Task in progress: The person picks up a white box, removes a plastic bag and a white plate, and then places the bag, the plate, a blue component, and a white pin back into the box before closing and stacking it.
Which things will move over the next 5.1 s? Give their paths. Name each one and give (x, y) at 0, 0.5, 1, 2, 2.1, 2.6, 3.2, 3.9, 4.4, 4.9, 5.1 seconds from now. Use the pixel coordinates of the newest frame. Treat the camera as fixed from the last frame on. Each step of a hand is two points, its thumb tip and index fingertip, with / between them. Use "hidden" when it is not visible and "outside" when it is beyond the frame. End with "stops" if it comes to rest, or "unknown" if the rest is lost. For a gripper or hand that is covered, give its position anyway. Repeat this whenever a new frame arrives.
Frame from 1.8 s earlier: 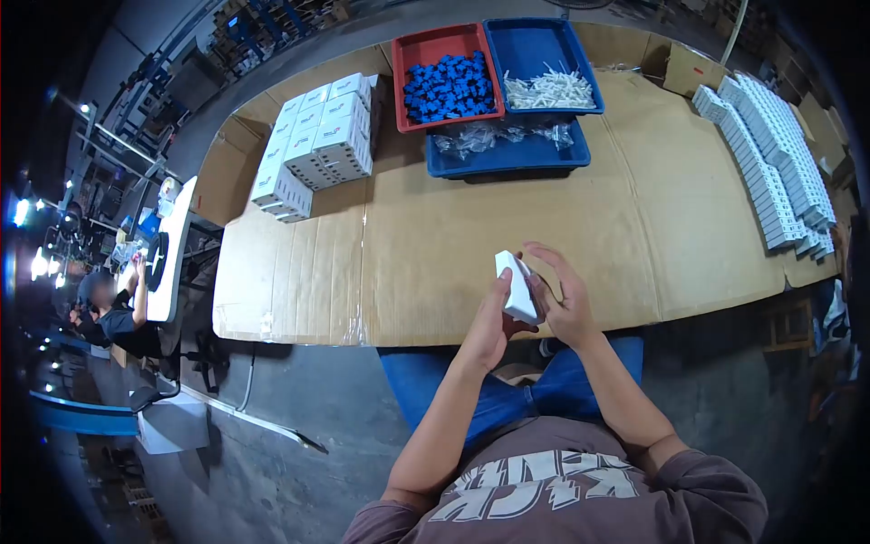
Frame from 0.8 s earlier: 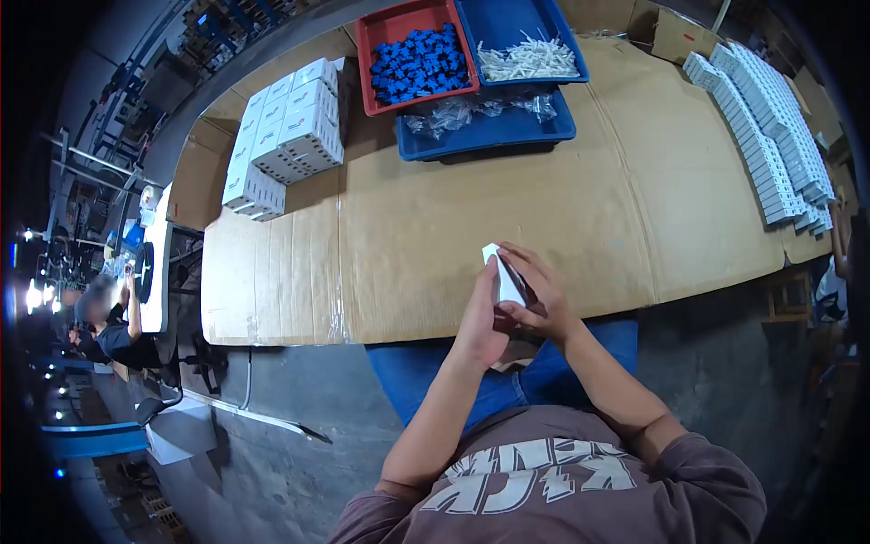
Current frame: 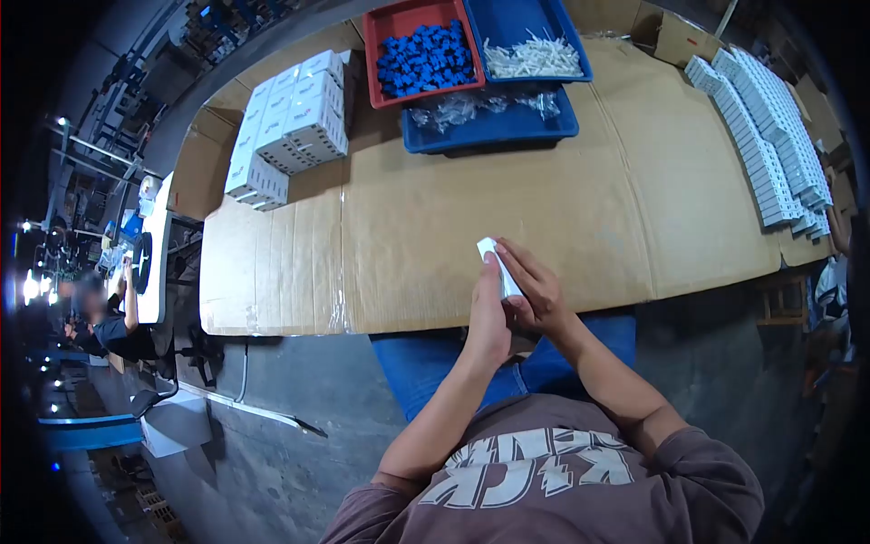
small white cardboard box: (500, 271) (490, 276) (472, 261) (493, 279) (489, 280) (483, 292) (479, 301) (478, 307) (483, 280) (512, 288) (515, 285)
left hand: (486, 254)/(509, 252) (474, 262)/(494, 255) (467, 257)/(457, 229) (520, 310)/(462, 242) (516, 303)/(468, 240) (522, 329)/(463, 255) (511, 334)/(460, 261) (476, 340)/(463, 269) (515, 314)/(458, 244) (486, 270)/(524, 266) (491, 267)/(530, 263)
right hand: (505, 296)/(498, 245) (505, 295)/(488, 248) (486, 295)/(480, 249) (506, 284)/(490, 259) (501, 286)/(491, 256) (490, 298)/(485, 260) (482, 305)/(476, 267) (495, 308)/(476, 276) (524, 270)/(487, 255) (506, 327)/(512, 256) (507, 327)/(507, 260)

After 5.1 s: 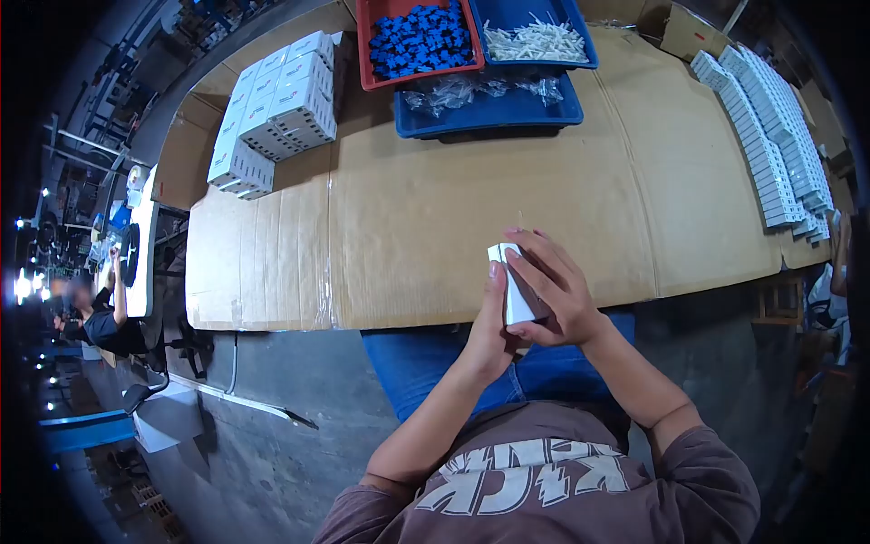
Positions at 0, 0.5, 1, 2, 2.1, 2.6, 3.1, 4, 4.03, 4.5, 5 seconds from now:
small white cardboard box: (515, 284) (522, 286) (509, 256) (469, 271) (469, 273) (471, 267) (481, 277) (477, 277) (477, 277) (483, 291) (483, 280)
left hand: (490, 264)/(531, 259) (499, 273)/(531, 271) (535, 286)/(479, 229) (459, 268)/(482, 264) (460, 270)/(482, 262) (487, 284)/(435, 232) (454, 273)/(463, 236) (464, 301)/(465, 242) (463, 299)/(463, 241) (465, 316)/(470, 241) (493, 317)/(455, 245)
right hand: (507, 330)/(508, 258) (528, 331)/(523, 255) (566, 267)/(513, 232) (499, 290)/(489, 265) (499, 290)/(489, 266) (509, 272)/(494, 247) (492, 300)/(493, 257) (495, 313)/(491, 266) (496, 311)/(490, 265) (514, 271)/(487, 281) (505, 262)/(491, 262)

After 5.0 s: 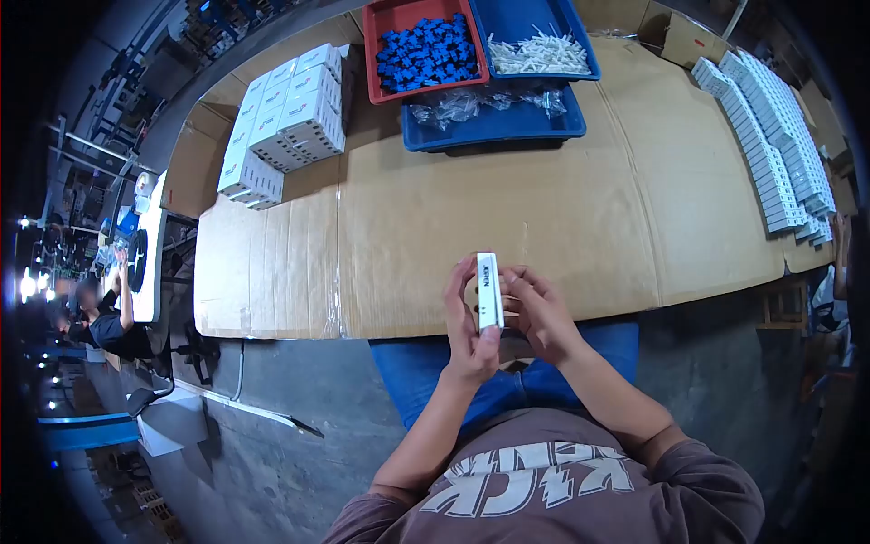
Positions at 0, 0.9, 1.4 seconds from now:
small white cardboard box: (489, 291) (472, 306) (472, 309)
left hand: (499, 327)/(462, 257) (465, 342)/(462, 272) (481, 342)/(457, 269)
right hand: (511, 273)/(497, 273) (476, 315)/(473, 278) (488, 308)/(475, 276)

